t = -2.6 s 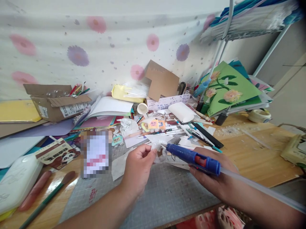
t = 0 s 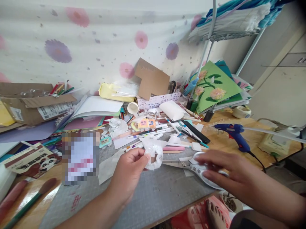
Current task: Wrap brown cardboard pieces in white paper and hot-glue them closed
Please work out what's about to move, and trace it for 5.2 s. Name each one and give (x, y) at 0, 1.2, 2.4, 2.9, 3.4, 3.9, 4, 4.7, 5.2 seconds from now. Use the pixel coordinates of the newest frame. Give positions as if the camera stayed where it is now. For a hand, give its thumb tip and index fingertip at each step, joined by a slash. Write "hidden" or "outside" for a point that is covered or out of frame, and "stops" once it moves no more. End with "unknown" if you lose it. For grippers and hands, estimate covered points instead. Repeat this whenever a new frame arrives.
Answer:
brown cardboard piece wrapped in white paper: (153, 156) (153, 160) (161, 173) (163, 176) (163, 177) (161, 173) (161, 172) (159, 166) (157, 164)
left hand: (151, 155)/(151, 161) (150, 156)/(147, 164) (158, 169)/(159, 175) (157, 175)/(159, 179) (162, 165)/(162, 175) (158, 163)/(163, 170) (160, 162)/(161, 171) (157, 159)/(157, 164) (155, 158)/(157, 161)
right hand: (204, 172)/(198, 162) (167, 169)/(161, 169) (158, 163)/(165, 167) (159, 166)/(165, 170) (163, 156)/(169, 167) (163, 162)/(168, 167) (163, 161)/(168, 167) (167, 155)/(167, 164) (160, 161)/(168, 161)

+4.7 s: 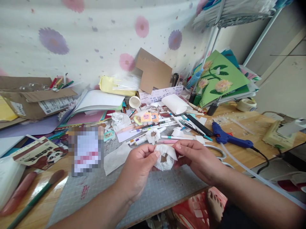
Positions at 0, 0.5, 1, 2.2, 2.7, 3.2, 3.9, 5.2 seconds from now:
blue hot glue gun: (226, 138) (226, 138) (226, 138) (226, 138) hidden hidden (187, 133) (192, 137)
brown cardboard piece wrapped in white paper: (164, 157) (163, 156) (161, 162) (153, 149) (154, 147) (149, 143) (153, 142) (158, 145)
left hand: (162, 151)/(162, 156) (161, 150)/(162, 153) (167, 155)/(167, 159) (153, 140)/(156, 142) (150, 139)/(156, 139) (144, 135)/(147, 135) (147, 136)/(150, 136) (150, 140)/(156, 142)
right hand: (172, 147)/(172, 156) (166, 153)/(174, 153) (170, 161)/(164, 162) unknown

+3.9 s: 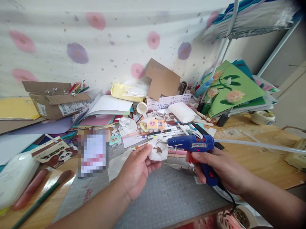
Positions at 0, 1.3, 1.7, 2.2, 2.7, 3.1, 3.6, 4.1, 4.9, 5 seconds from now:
blue hot glue gun: (195, 146) (201, 150) (201, 152) (210, 151) (209, 159) (209, 156) (209, 163) (213, 161) (218, 166) (219, 165)
brown cardboard piece wrapped in white paper: (158, 151) (164, 155) (166, 165) (166, 167) (162, 148) (160, 145) (160, 143) (158, 141) (162, 145) (162, 144)
left hand: (153, 144)/(156, 144) (156, 149)/(162, 152) (162, 154)/(164, 164) (163, 156)/(165, 166) (158, 149)/(157, 153) (158, 149)/(156, 150) (158, 149)/(157, 151) (156, 148)/(156, 148) (158, 151)/(158, 152) (158, 151)/(158, 152)
right hand: (191, 153)/(192, 161) (195, 158)/(198, 166) (199, 161)/(205, 171) (209, 159)/(211, 171) (204, 169)/(207, 175) (202, 165)/(204, 177) (201, 176)/(208, 186) (204, 173)/(212, 187) (210, 179)/(200, 159) (209, 178)/(201, 160)

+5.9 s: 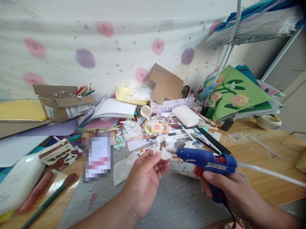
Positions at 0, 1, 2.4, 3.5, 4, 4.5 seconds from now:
blue hot glue gun: (208, 162) (211, 161) (216, 163) (212, 169) (220, 162) (219, 161)
brown cardboard piece wrapped in white paper: (164, 147) (165, 150) (166, 149) (165, 150) (166, 150) (170, 155)
left hand: (161, 152)/(158, 154) (164, 153)/(164, 156) (164, 154)/(165, 156) (161, 158)/(160, 163) (164, 155)/(160, 162) (163, 152)/(166, 157)
right hand: (201, 171)/(195, 174) (202, 169)/(201, 177) (206, 172)/(206, 182) (205, 176)/(205, 175) (211, 171)/(207, 172) (217, 173)/(214, 179)

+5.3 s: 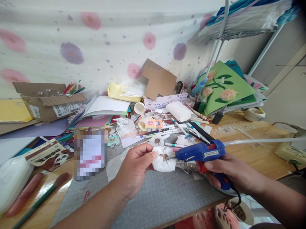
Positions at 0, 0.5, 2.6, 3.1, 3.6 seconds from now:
blue hot glue gun: (204, 153) (202, 151) (244, 129) (247, 131) (258, 141)
brown cardboard piece wrapped in white paper: (164, 158) (163, 158) (161, 146) (161, 145) (165, 149)
left hand: (159, 152)/(157, 159) (158, 151)/(156, 158) (155, 143)/(154, 146) (155, 144)/(156, 146) (158, 147)/(161, 149)
right hand: (203, 164)/(203, 172) (203, 162)/(202, 170) (237, 135)/(239, 133) (238, 138)/(238, 137) (250, 175)/(248, 171)

